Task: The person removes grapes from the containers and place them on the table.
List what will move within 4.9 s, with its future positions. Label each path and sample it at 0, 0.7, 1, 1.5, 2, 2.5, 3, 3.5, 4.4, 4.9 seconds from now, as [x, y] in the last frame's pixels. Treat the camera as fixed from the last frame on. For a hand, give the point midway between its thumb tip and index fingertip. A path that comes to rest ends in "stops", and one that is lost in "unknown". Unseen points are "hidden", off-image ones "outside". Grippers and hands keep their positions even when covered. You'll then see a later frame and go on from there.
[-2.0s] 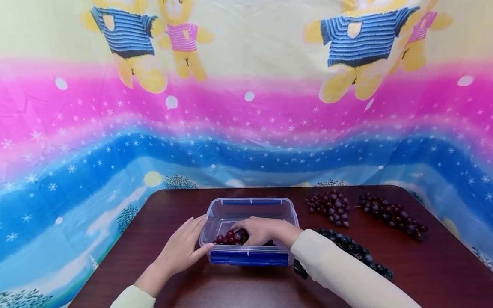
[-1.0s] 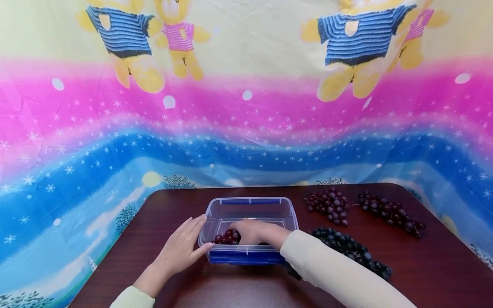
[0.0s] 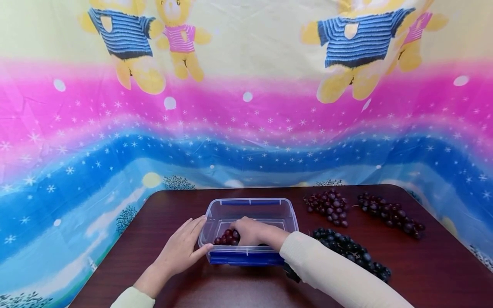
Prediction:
bunch of red grapes: [240, 237] [243, 233] [244, 228] [247, 223] [252, 218] [258, 215] [262, 212] [268, 207] [292, 196] [316, 190]
right hand: [232, 245] [237, 236] [238, 229] [239, 223] [237, 222] [243, 217] [245, 210] [250, 206] [275, 191] [298, 186]

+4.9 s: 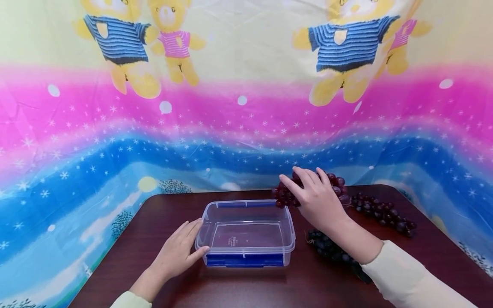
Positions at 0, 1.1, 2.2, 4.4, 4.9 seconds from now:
bunch of red grapes: [310, 190] [371, 197] [407, 222] hidden hidden
right hand: [293, 187] [352, 196] [390, 217] unknown

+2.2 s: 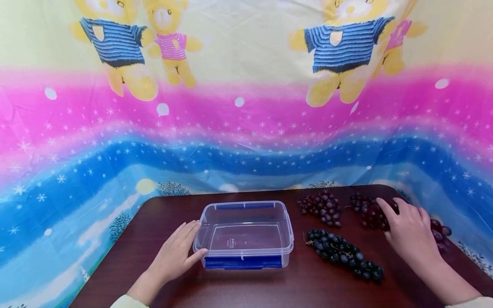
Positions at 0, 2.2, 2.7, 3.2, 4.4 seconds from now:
bunch of red grapes: [404, 222] hidden hidden [401, 245] [400, 243]

